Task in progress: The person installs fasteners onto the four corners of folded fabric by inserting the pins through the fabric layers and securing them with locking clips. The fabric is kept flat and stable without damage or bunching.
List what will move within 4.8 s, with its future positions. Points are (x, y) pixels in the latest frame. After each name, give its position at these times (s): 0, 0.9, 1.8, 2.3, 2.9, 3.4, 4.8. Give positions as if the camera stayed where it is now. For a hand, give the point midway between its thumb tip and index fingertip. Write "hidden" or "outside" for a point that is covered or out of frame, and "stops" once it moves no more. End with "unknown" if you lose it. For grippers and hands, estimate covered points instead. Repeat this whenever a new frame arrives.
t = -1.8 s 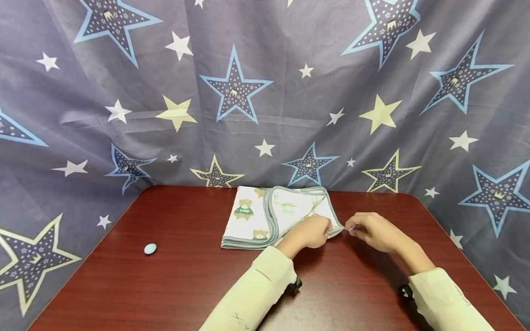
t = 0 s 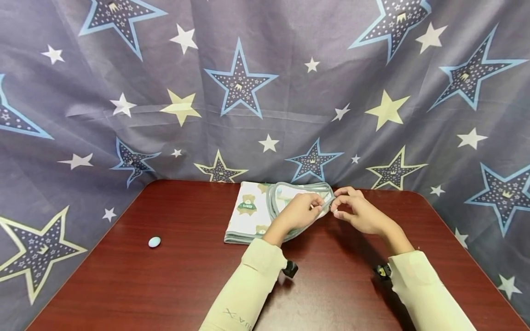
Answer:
round light blue locking clip: (154, 242) (154, 242) (154, 242) (154, 242) (154, 242) hidden (193, 211)
left hand: (315, 206) (314, 206) (315, 206) (285, 207) (212, 220) (166, 234) (191, 213)
right hand: (326, 213) (321, 206) stops

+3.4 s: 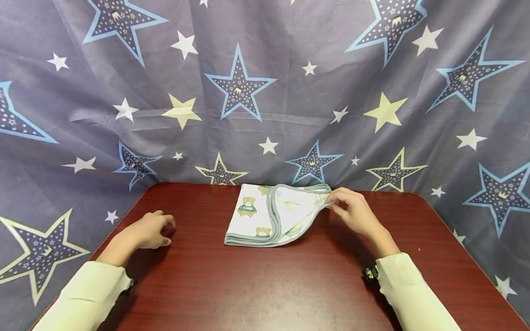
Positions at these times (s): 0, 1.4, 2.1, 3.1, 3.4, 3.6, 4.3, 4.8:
round light blue locking clip: hidden (193, 213) (252, 195) (310, 192) (315, 194) (317, 195) (318, 199) (319, 202)
left hand: (167, 235) (192, 215) (249, 198) (305, 191) (310, 193) (310, 194) (312, 197) (314, 201)

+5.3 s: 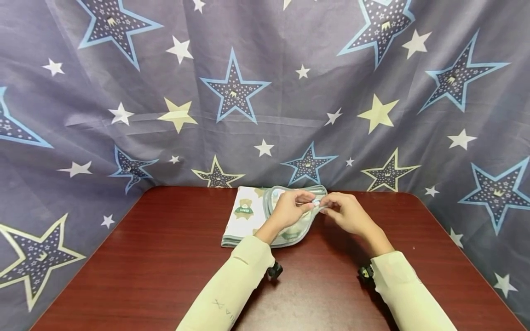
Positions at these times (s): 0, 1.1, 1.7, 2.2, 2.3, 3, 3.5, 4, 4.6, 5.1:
round light blue locking clip: (316, 202) (330, 218) (333, 232) stops
left hand: (306, 200) (252, 200) (230, 203) (230, 207) stops
right hand: (313, 208) (330, 222) (333, 236) (335, 239) (333, 237) (296, 210) (272, 196) (261, 197) (260, 200) (264, 202)

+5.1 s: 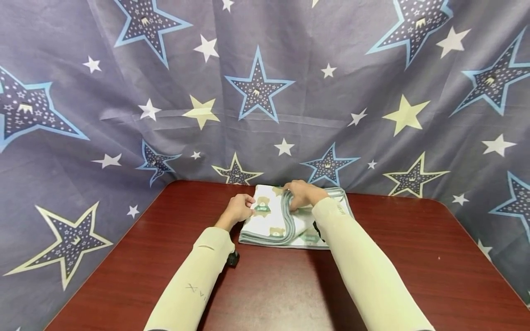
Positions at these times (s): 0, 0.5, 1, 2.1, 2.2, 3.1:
right hand: (282, 201) (283, 200) (293, 195) (335, 215) (340, 220) (345, 235)

